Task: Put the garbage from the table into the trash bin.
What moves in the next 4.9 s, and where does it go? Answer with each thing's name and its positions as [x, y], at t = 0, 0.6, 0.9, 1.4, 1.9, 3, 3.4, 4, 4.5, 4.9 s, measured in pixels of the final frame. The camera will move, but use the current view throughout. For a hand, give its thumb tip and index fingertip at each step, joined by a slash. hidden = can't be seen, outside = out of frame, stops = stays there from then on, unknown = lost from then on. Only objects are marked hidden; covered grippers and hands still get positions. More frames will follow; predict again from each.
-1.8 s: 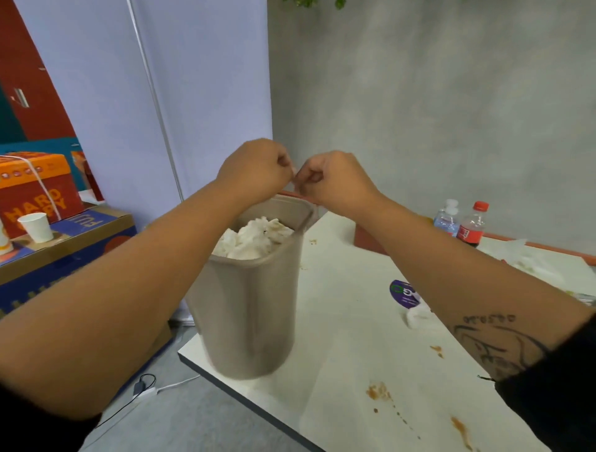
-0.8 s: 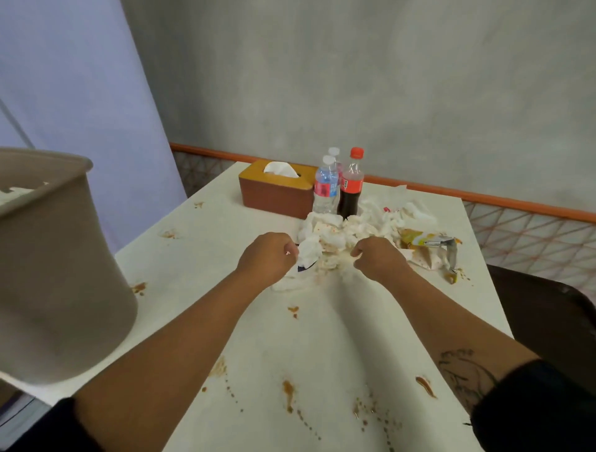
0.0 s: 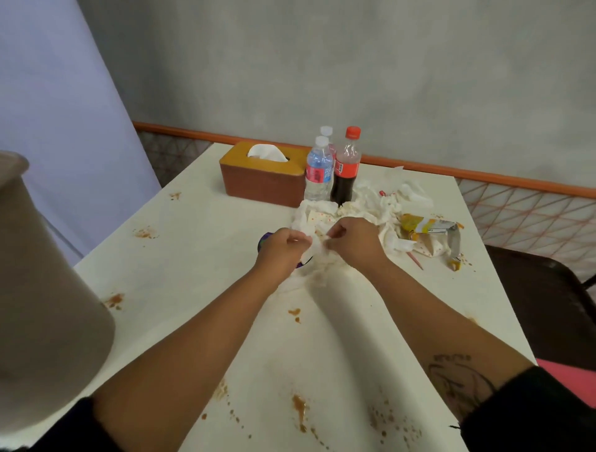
crumpled white tissue scraps: [296, 279] [296, 279] [281, 279] [267, 251] [258, 242] [267, 261] [271, 262] [234, 207] outside outside
left hand: [308, 236]/[306, 237] [276, 226]/[276, 239] [253, 248]/[249, 235] [239, 251]/[254, 242] [231, 215]/[276, 229] [257, 243]/[261, 249] [258, 248]/[262, 245] [211, 192]/[234, 202] outside outside
right hand: [330, 242]/[330, 238] [295, 239]/[286, 239] [283, 283]/[283, 254] [290, 254]/[285, 255] [263, 228]/[254, 225] [333, 260]/[328, 251] [335, 261]/[332, 253] [236, 211]/[236, 204] outside outside

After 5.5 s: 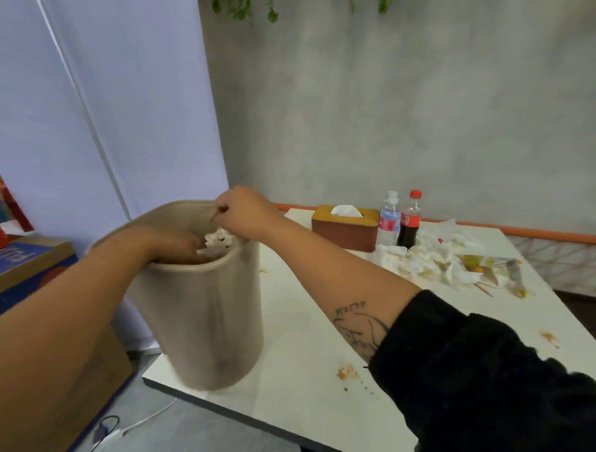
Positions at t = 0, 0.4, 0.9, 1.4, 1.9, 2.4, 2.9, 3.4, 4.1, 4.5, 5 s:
yellow foil snack wrapper: [490, 265] [490, 265] [490, 265] [490, 265] [483, 261] [481, 239] [453, 247] [442, 253] [438, 256] [438, 255] [437, 230]
folded dotted paper: [500, 274] [500, 274] [500, 274] [500, 274] [500, 274] [500, 274] [500, 274] [500, 274] [500, 274] [490, 264] [469, 210]
left hand: [218, 253]/[213, 253] [268, 181]/[250, 175] [407, 214]/[403, 216] [458, 263]/[460, 266] [453, 276]/[457, 278] [466, 266]/[458, 251] [455, 253]/[447, 244] [438, 253]/[429, 248] [433, 257]/[422, 252] [431, 257]/[420, 252] [424, 230]/[413, 230]
right hand: [223, 215]/[218, 223] [294, 194]/[286, 197] [427, 218]/[416, 215] [500, 262]/[489, 251] [506, 265]/[490, 259] [504, 238]/[492, 234] [463, 241]/[452, 240] [490, 254]/[493, 244] [494, 277]/[491, 263] [500, 274]/[496, 259] [474, 221]/[466, 209]

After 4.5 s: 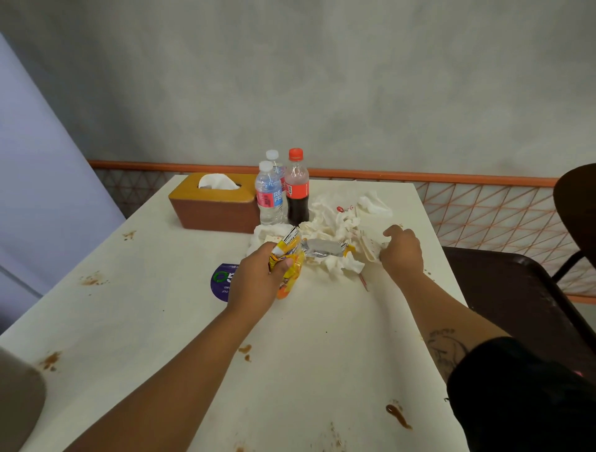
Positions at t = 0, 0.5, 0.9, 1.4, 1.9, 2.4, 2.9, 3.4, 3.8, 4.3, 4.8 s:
yellow foil snack wrapper: [292, 253] [263, 233] outside hidden hidden outside outside hidden hidden hidden hidden
folded dotted paper: [374, 246] [322, 197] [51, 154] outside outside hidden hidden hidden hidden hidden hidden
left hand: [289, 253]/[281, 243] [262, 224]/[255, 221] [54, 186]/[57, 192] outside outside outside outside outside outside [224, 245]/[223, 261] [285, 271]/[290, 277]
right hand: [390, 253]/[389, 233] [344, 198]/[335, 180] [184, 155]/[168, 130] outside outside outside outside outside outside [294, 231]/[282, 231] [358, 275]/[356, 266]

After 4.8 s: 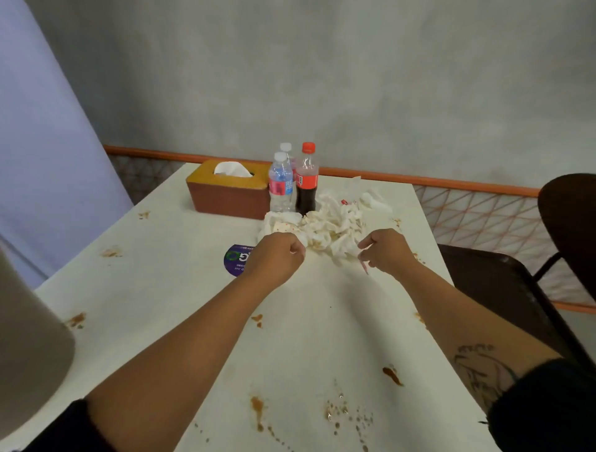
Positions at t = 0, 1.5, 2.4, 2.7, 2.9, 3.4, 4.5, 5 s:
crumpled white napkin: [346, 246] [341, 245] [301, 255] [290, 269] [287, 269] [289, 270] [304, 268] [302, 270]
thin red straw: [364, 266] [364, 266] [364, 266] [353, 239] [353, 240] [350, 243] [304, 262] [301, 261]
left hand: [299, 248]/[302, 254] [314, 251]/[310, 246] [296, 239]/[300, 238] [295, 246]/[293, 249] [293, 247]/[292, 251] [292, 245]/[289, 251] [306, 242]/[306, 245] [304, 242]/[301, 246]
right hand: [361, 257]/[360, 250] [336, 253]/[345, 233] [311, 245]/[307, 242] [365, 247]/[361, 240] [357, 247]/[368, 246] [359, 254]/[363, 255] [358, 240]/[364, 224] [361, 231]/[356, 233]

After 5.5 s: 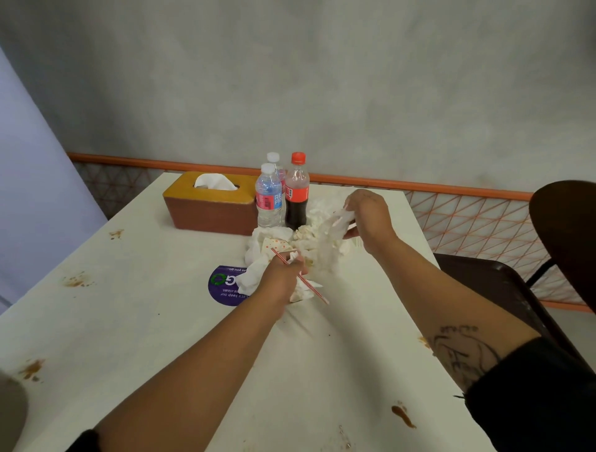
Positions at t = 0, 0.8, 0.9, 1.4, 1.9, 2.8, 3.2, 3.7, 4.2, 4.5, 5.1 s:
crumpled white napkin: [301, 287] [276, 276] [266, 280] [115, 319] outside outside outside outside hidden hidden hidden
thin red straw: [301, 277] [276, 266] [264, 269] [100, 301] hidden hidden hidden hidden hidden hidden hidden
crumpled white tissue: [333, 238] [282, 240] [274, 242] [124, 262] outside outside outside outside outside hidden hidden
left hand: [301, 254]/[305, 255] [279, 245]/[287, 236] [268, 247]/[276, 240] [118, 281]/[139, 262] outside outside outside outside/[1, 170] [362, 313]/[357, 300] [335, 288]/[334, 279] [311, 258]/[313, 254]
right hand: [348, 210]/[346, 209] [272, 238]/[285, 234] [259, 239]/[271, 217] [91, 314]/[79, 261] outside outside outside [59, 256]/[59, 253] [434, 301]/[432, 308] [391, 285]/[388, 289] [371, 265]/[371, 253]

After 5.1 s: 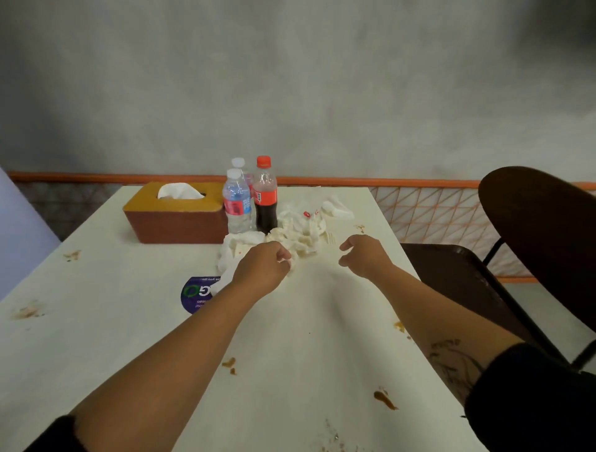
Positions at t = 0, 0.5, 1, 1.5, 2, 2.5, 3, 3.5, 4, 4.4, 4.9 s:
white plastic fork: [328, 233] [328, 233] [338, 231] [334, 249] [290, 256] [272, 255] [275, 246] [274, 252] [265, 239] [232, 224] outside
crumpled white tissue: [307, 231] [307, 231] [307, 231] [307, 231] [307, 231] [307, 231] [300, 234] [304, 226] [278, 215] [241, 210] outside
left hand: [285, 258]/[287, 255] [286, 259]/[289, 258] [293, 258]/[295, 257] [311, 229]/[313, 239] [291, 247]/[298, 246] [276, 256]/[280, 256] [281, 251]/[284, 252] [277, 251]/[282, 251] [252, 203]/[272, 218] [223, 185]/[245, 200] outside/[27, 176]
right hand: [343, 259]/[343, 248] [329, 245]/[324, 232] [347, 241]/[346, 240] [336, 251]/[330, 233] [304, 264]/[309, 266] [337, 240]/[340, 223] [308, 251]/[306, 231] [321, 224]/[316, 220] [289, 216]/[287, 210] [239, 210]/[225, 193] [5, 186]/outside

